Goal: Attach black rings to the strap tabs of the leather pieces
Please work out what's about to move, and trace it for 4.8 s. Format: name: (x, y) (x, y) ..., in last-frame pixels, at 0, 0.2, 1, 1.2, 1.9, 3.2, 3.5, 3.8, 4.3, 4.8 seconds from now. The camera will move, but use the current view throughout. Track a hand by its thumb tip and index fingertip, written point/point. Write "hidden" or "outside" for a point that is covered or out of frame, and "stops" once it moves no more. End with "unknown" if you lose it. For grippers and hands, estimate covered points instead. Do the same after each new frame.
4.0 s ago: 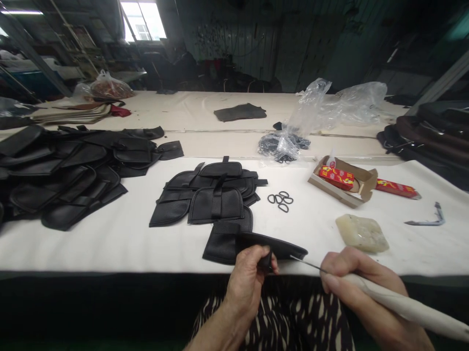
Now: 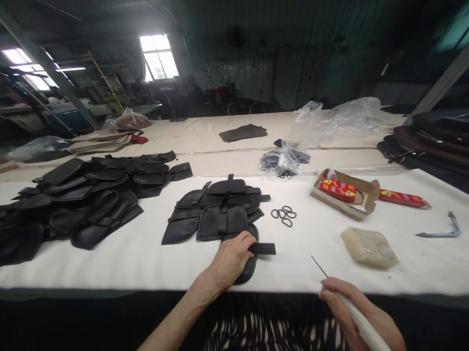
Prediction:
white-handled awl: (355, 314) (327, 267) (289, 234) (308, 235) (314, 245) (313, 248) (304, 252) (307, 264) (297, 271) (299, 273)
black leather piece with strap tab: (240, 259) (239, 259) (276, 278) (279, 283) (281, 286) (271, 285) (271, 287) (275, 285) stops
black D-ring: (287, 222) (287, 222) (287, 219) (291, 224) (292, 236) hidden hidden (274, 250) (276, 253) (280, 254)
left hand: (248, 254)/(259, 251) (252, 250)/(251, 252) (270, 249)/(271, 259) (275, 250)/(278, 253) (279, 253)/(286, 261) (277, 263)/(286, 269) (277, 260)/(285, 270) (277, 250)/(281, 260) (280, 258)/(287, 259) (280, 262)/(288, 269)
right hand: (325, 297)/(323, 288) (310, 250)/(304, 248) (293, 226)/(285, 228) (298, 223)/(297, 226) (296, 231)/(301, 237) (289, 250)/(297, 251) (282, 249)/(294, 252) (287, 250)/(297, 253) (284, 256)/(288, 255) (286, 260)/(294, 260)

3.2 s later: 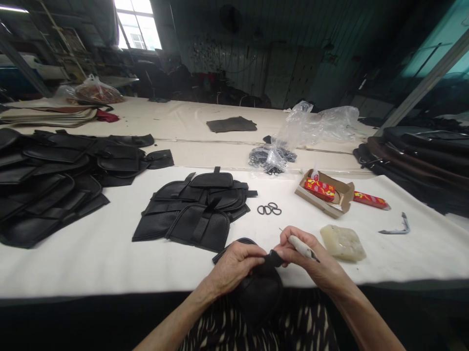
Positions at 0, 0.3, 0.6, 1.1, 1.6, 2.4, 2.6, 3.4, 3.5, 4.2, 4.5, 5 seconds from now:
white-handled awl: (300, 247) (292, 250) (294, 263) (282, 269) (284, 271) (269, 334) (281, 332) (271, 327) (273, 327) (280, 302) stops
black leather piece with strap tab: (256, 285) (256, 287) (261, 284) (262, 285) (260, 285) (259, 270) (256, 269) (257, 270) (259, 270) (256, 275) (257, 277) (258, 279)
left hand: (263, 261)/(270, 267) (263, 259)/(270, 268) (263, 248)/(267, 258) (266, 256)/(272, 256) (266, 260)/(273, 267) (263, 265)/(262, 279) (263, 265)/(268, 279) (266, 268)/(272, 282) (271, 271)/(272, 289) (268, 282)/(275, 283) (257, 288)/(264, 280) (267, 284)/(272, 302)
right hand: (277, 249)/(284, 249) (271, 248)/(281, 250) (275, 248)/(284, 251) (271, 254)/(274, 253) (272, 258)/(279, 258) (272, 305)/(263, 324) (273, 300)/(267, 307) (272, 299)/(260, 298) (273, 295)/(262, 295) (271, 282)/(273, 287) (270, 282)/(273, 289) (271, 286)/(274, 292)

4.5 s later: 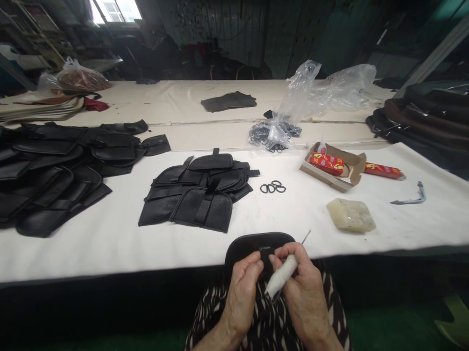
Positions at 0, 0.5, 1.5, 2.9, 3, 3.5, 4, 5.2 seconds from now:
white-handled awl: (283, 274) (283, 276) (282, 279) (280, 267) (279, 267) (286, 274) (295, 259) (295, 274)
left hand: (261, 261)/(268, 254) (270, 258)/(276, 273) (266, 255)/(268, 277) (268, 245)/(267, 262) (268, 245)/(268, 260) (269, 246)/(272, 261) (268, 247)/(270, 257) (264, 247)/(265, 261)
right hand: (273, 256)/(276, 261) (274, 259)/(277, 264) (276, 261)/(276, 268) (271, 252)/(277, 260) (271, 251)/(276, 259) (280, 252)/(282, 260) (287, 240)/(292, 249) (291, 252)/(288, 259)

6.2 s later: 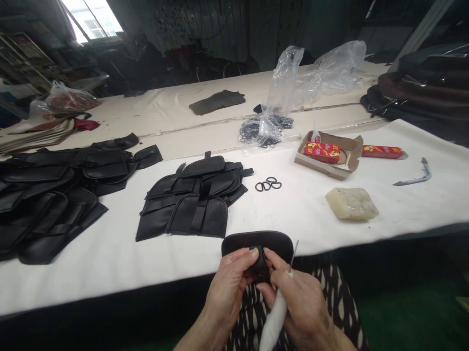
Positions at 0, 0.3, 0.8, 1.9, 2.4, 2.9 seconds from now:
white-handled awl: (277, 314) (269, 317) (267, 318) (431, 302) (424, 234) (429, 233)
black leather piece with strap tab: (257, 253) (257, 251) (258, 251) hidden hidden (263, 232)
right hand: (266, 284)/(266, 287) (261, 286)/(265, 295) (262, 286)/(265, 296) (390, 278)/(365, 251) (386, 209)/(390, 222) (385, 207)/(392, 222)

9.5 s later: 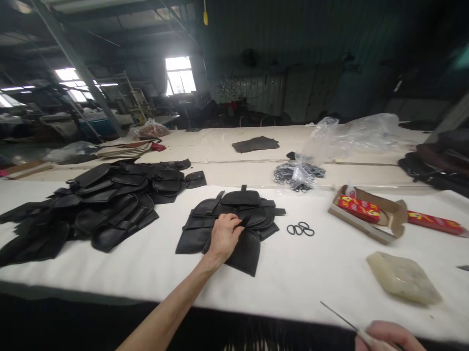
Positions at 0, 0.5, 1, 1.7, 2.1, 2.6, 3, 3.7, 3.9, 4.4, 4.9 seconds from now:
white-handled awl: hidden (329, 259) (289, 224) (318, 273) (309, 285) (312, 287) (304, 301) (312, 289) (306, 289) (314, 280) (297, 346)
black leather piece with strap tab: (236, 248) (286, 303) (288, 303) (290, 311) (289, 312) (286, 314) (283, 315) (283, 310) (280, 307) (287, 295) (284, 293)
black D-ring: (292, 230) (292, 230) (294, 237) (299, 250) (294, 255) (292, 260) (288, 269) (285, 268) (285, 268) hidden hidden
left hand: (242, 228)/(245, 226) (286, 261)/(283, 276) (284, 264)/(284, 279) (289, 266)/(292, 277) (288, 267)/(290, 279) (288, 273)/(293, 282) (287, 272)/(292, 281) (286, 268)/(290, 266) (285, 270)/(291, 270) (282, 275)/(283, 274) (279, 281)/(286, 294)

